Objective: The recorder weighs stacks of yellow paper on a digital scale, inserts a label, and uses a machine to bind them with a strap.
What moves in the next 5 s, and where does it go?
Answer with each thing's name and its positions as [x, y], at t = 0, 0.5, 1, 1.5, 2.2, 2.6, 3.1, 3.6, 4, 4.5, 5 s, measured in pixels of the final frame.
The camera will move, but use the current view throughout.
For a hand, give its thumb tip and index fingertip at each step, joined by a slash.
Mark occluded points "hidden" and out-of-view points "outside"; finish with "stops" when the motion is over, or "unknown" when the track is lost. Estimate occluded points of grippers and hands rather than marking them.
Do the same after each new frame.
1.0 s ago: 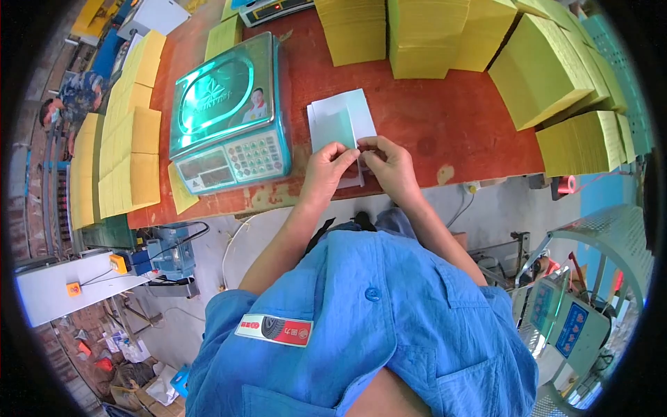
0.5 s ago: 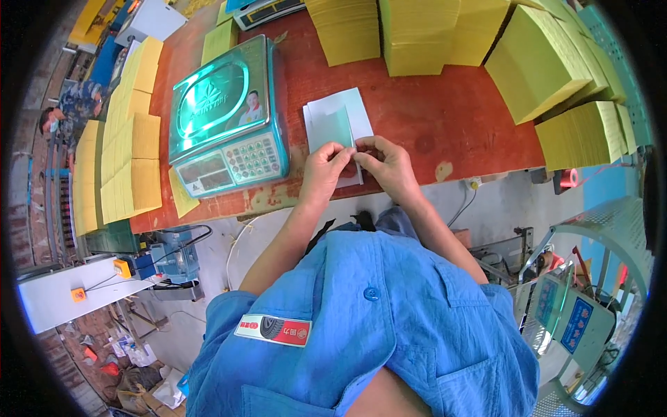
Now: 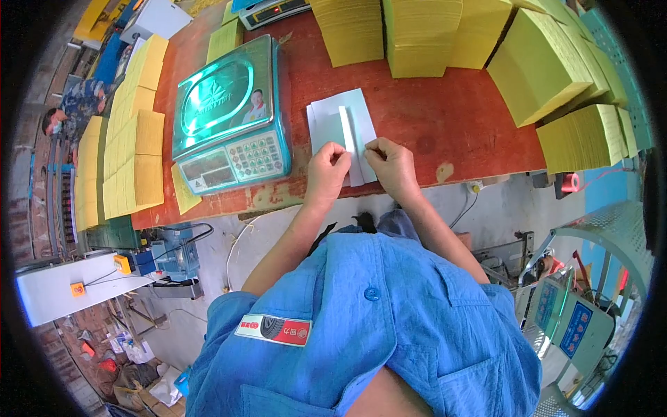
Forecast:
white paper label sheet: [333, 128] [332, 125] [331, 125] [331, 125] [331, 125] [331, 127] [333, 126] [335, 123] [335, 127] [434, 152] [561, 34]
white paper label sheet: [360, 130] hidden hidden hidden hidden [358, 131] [358, 128] [361, 125] [358, 129] [456, 161] [517, 147]
left hand: [348, 155]/[348, 160] [347, 150]/[348, 140] [352, 148]/[349, 148] [352, 148]/[349, 147] [351, 149]/[349, 149] [349, 152]/[350, 152] [353, 150]/[353, 153] [348, 149]/[346, 135] [344, 151]/[343, 154] [409, 157]/[402, 158] [545, 27]/[542, 32]
right hand: [369, 153]/[367, 150] [363, 156]/[362, 149] [361, 160]/[360, 151] [361, 158]/[360, 152] [361, 157]/[361, 157] [369, 155]/[372, 154] [369, 156]/[371, 147] [363, 150]/[368, 147] [359, 151]/[367, 154] [473, 168]/[477, 167] [532, 165]/[533, 164]

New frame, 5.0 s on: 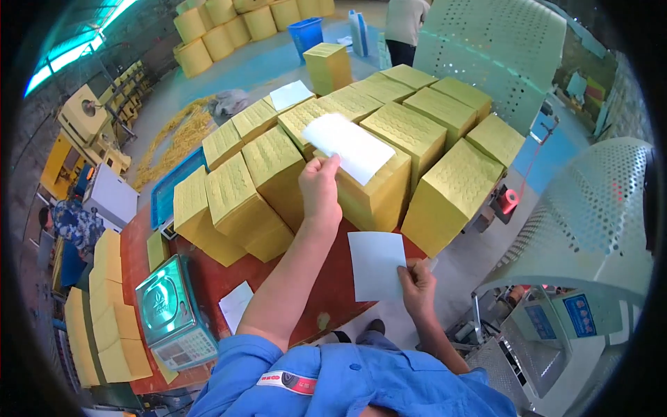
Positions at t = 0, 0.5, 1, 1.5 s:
white paper label sheet: [349, 147] [358, 158] stops
white paper label sheet: [377, 266] [365, 265] [361, 267] [371, 259]
left hand: [334, 155]/[332, 164] [338, 170]/[336, 182] [339, 169]/[335, 183] [332, 143]/[324, 153]
right hand: [401, 269]/[401, 268] [390, 265]/[389, 262] [386, 267]/[386, 264] [396, 256]/[395, 250]

